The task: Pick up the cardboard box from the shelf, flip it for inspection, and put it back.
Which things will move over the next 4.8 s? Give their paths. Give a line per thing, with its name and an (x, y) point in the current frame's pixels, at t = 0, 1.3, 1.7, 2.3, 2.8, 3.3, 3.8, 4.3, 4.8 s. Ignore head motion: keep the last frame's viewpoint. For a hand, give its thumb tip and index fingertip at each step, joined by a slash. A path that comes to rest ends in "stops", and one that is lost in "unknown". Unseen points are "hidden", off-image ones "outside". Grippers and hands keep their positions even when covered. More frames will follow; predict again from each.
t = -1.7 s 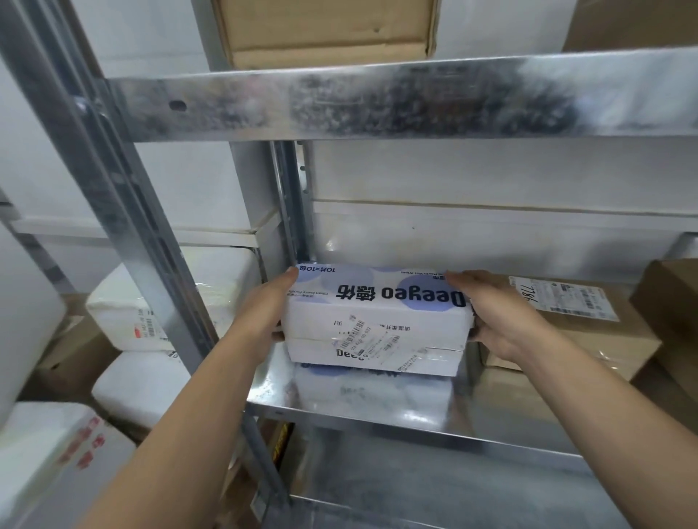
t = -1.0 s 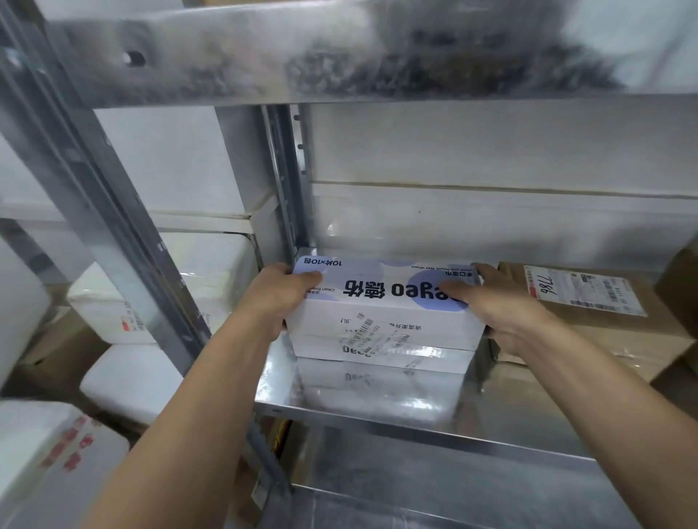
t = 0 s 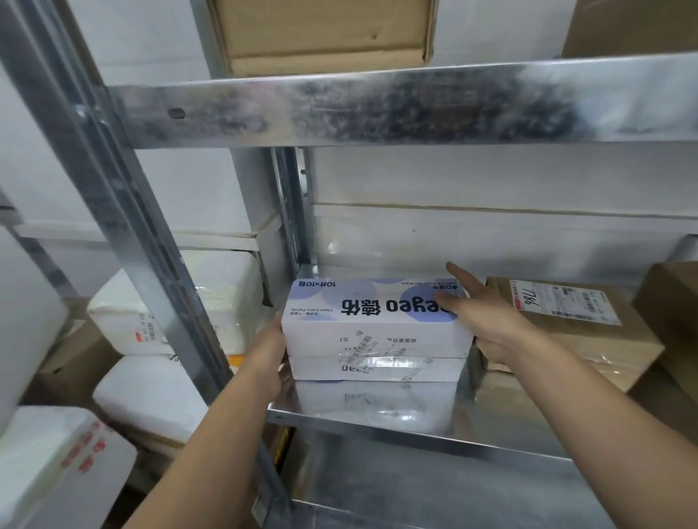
white and purple Deeyeo box: (377, 328) (368, 289) (380, 292) (379, 293) (380, 295) (389, 293) (386, 285) (369, 317) (368, 327)
left hand: (294, 322)/(306, 328) (316, 228)/(315, 229) (345, 218)/(343, 227) (346, 226)/(340, 224) (345, 228)/(340, 226) (323, 268)/(331, 284) (313, 304)/(327, 312) (297, 281)/(300, 297) (305, 292)/(298, 295)
right hand: (433, 293)/(443, 261) (420, 315)/(406, 292) (413, 213)/(407, 244) (403, 231)/(406, 247) (402, 233)/(404, 247) (428, 224)/(422, 239) (466, 249)/(459, 237) (453, 290)/(440, 301) (415, 303)/(422, 308)

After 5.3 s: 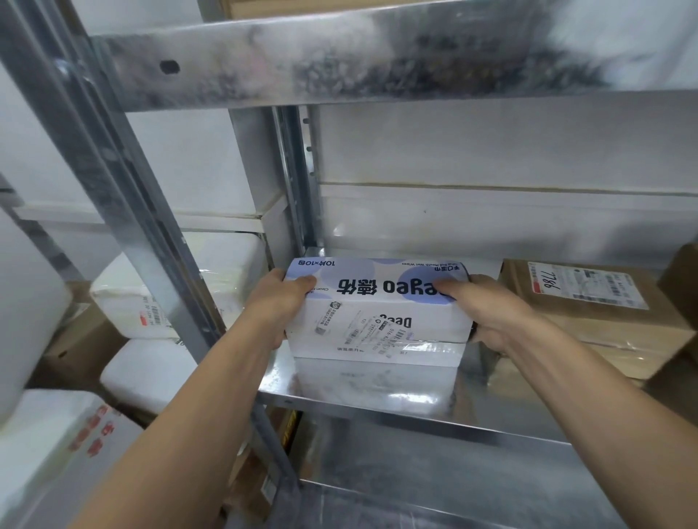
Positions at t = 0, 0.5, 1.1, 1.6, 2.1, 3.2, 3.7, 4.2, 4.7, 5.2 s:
left hand: (312, 277)/(307, 276) (307, 273)/(305, 275) (289, 256)/(300, 270) (316, 295)/(307, 301) (318, 299)/(307, 300) (304, 281)/(296, 280) (300, 262)/(316, 275) (312, 273)/(312, 282) stops
right hand: (430, 286)/(430, 294) (434, 274)/(436, 287) (468, 256)/(455, 275) (431, 296)/(446, 289) (430, 301)/(443, 304) (460, 258)/(453, 271) (451, 268)/(460, 256) (430, 276)/(450, 269) (430, 280)/(430, 289) (431, 282)/(431, 291)

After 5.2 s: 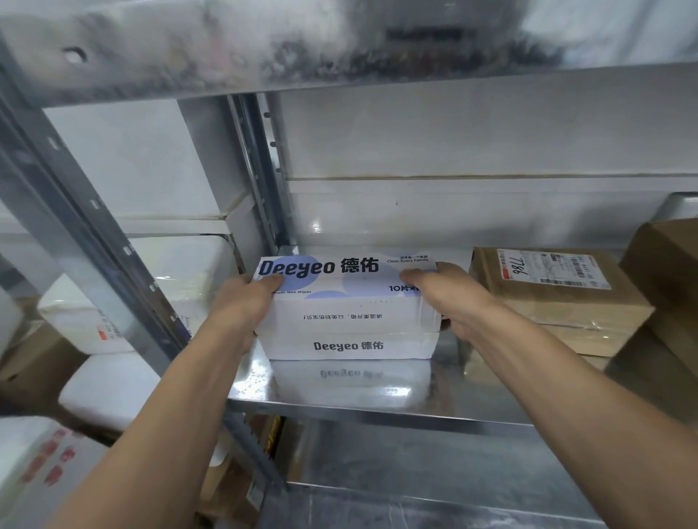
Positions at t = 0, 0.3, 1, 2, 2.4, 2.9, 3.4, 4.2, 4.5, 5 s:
white and purple Deeyeo box: (347, 308) (347, 308) (333, 289) (343, 301) (323, 301) stops
small brown cardboard box labeled 7786: (557, 300) (557, 300) (557, 300) (557, 300) (557, 300) (557, 297) (549, 298) (555, 289) (557, 282) (567, 278)
left hand: (279, 275)/(278, 280) (278, 276)/(278, 281) (259, 284)/(263, 267) (267, 265)/(249, 255) (424, 239)/(411, 221) (484, 258)/(479, 278) (463, 259)/(465, 277) (469, 252)/(424, 254) (485, 238)/(438, 253) (461, 241)/(474, 250)
right hand: (401, 275)/(402, 284) (401, 275)/(401, 284) (411, 255)/(417, 262) (429, 270)/(441, 251) (628, 231)/(600, 236) unknown

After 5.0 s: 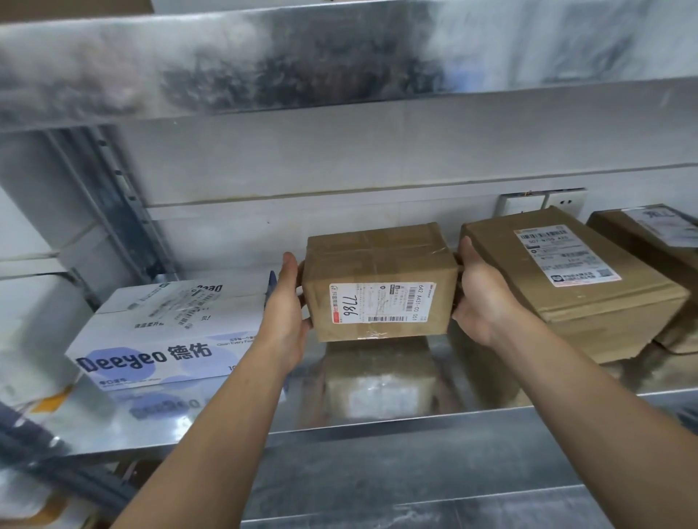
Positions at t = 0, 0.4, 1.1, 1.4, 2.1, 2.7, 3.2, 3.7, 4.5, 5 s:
small brown cardboard box labeled 7786: (380, 282) (377, 297) (378, 299) (377, 301) (379, 283) (375, 302) (375, 294) (375, 294) (377, 288) (376, 308)
left hand: (288, 258)/(315, 263) (301, 264)/(293, 273) (298, 265)/(295, 273) (296, 266)/(296, 276) (294, 253)/(322, 264) (304, 256)/(298, 268) (286, 265)/(308, 262) (327, 267)/(352, 280) (338, 250)/(335, 272) (323, 267)/(343, 276)
right hand: (461, 237)/(429, 254) (446, 256)/(411, 273) (448, 257)/(417, 273) (443, 260)/(416, 277) (452, 245)/(437, 246) (433, 276)/(415, 275) (443, 295)/(443, 277) (421, 288)/(404, 294) (406, 271)/(391, 291) (406, 290)/(391, 269)

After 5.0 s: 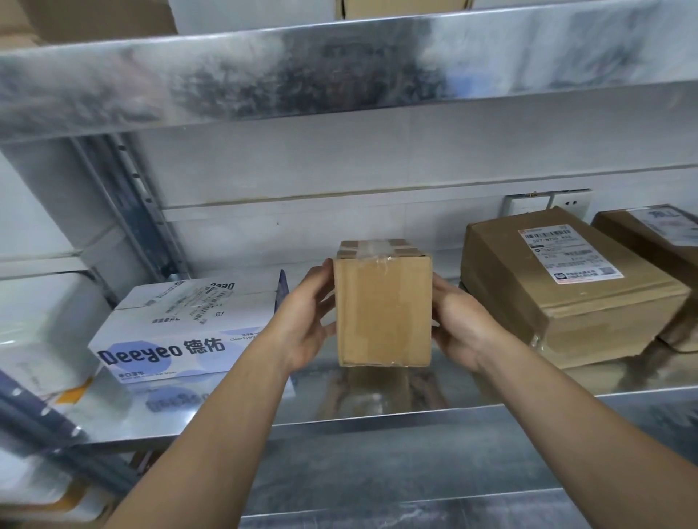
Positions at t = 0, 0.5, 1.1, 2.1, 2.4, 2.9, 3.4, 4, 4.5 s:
small brown cardboard box labeled 7786: (383, 304) (381, 301) (374, 279) (378, 288) (383, 289) (390, 272) (377, 300) (382, 319) (381, 320)
left hand: (332, 265)/(351, 274) (337, 264)/(343, 270) (336, 283)/(345, 252) (338, 263)/(342, 252) (336, 264)/(336, 259) (301, 274)/(319, 275) (310, 267)/(303, 275) (338, 296)/(332, 288) (339, 307)/(341, 309)
right hand: (412, 287)/(398, 268) (406, 284)/(398, 253) (421, 270)/(404, 251) (430, 244)/(412, 266) (426, 256)/(407, 261) (457, 258)/(433, 256) (436, 297)/(420, 293) (412, 289)/(413, 304) (408, 296)/(410, 304)

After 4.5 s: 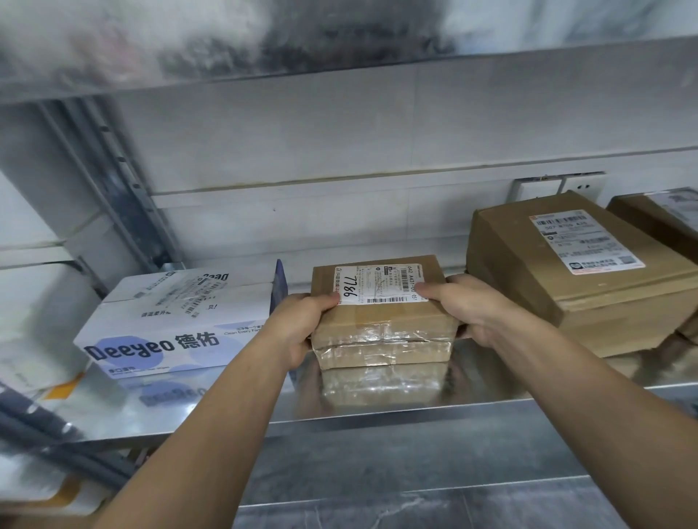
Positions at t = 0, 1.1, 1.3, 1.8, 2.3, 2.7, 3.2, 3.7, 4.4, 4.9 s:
small brown cardboard box labeled 7786: (383, 312) (382, 291) (382, 301) (386, 308) (386, 308) (385, 308) (385, 300) (383, 295) (384, 307) (384, 310)
left hand: (339, 298)/(341, 300) (326, 267)/(337, 275) (308, 254)/(316, 273) (331, 279)/(333, 279) (331, 285)/(334, 281) (330, 287)/(334, 281) (330, 273)/(330, 267) (308, 252)/(313, 267) (332, 286)/(327, 278) (335, 292)/(335, 295)
right hand: (412, 287)/(414, 295) (429, 247)/(422, 264) (447, 238)/(431, 259) (418, 266)/(428, 270) (418, 273)/(429, 273) (419, 275)/(428, 274) (427, 262)/(430, 261) (450, 230)/(434, 249) (410, 273)/(427, 272) (412, 284)/(417, 286)

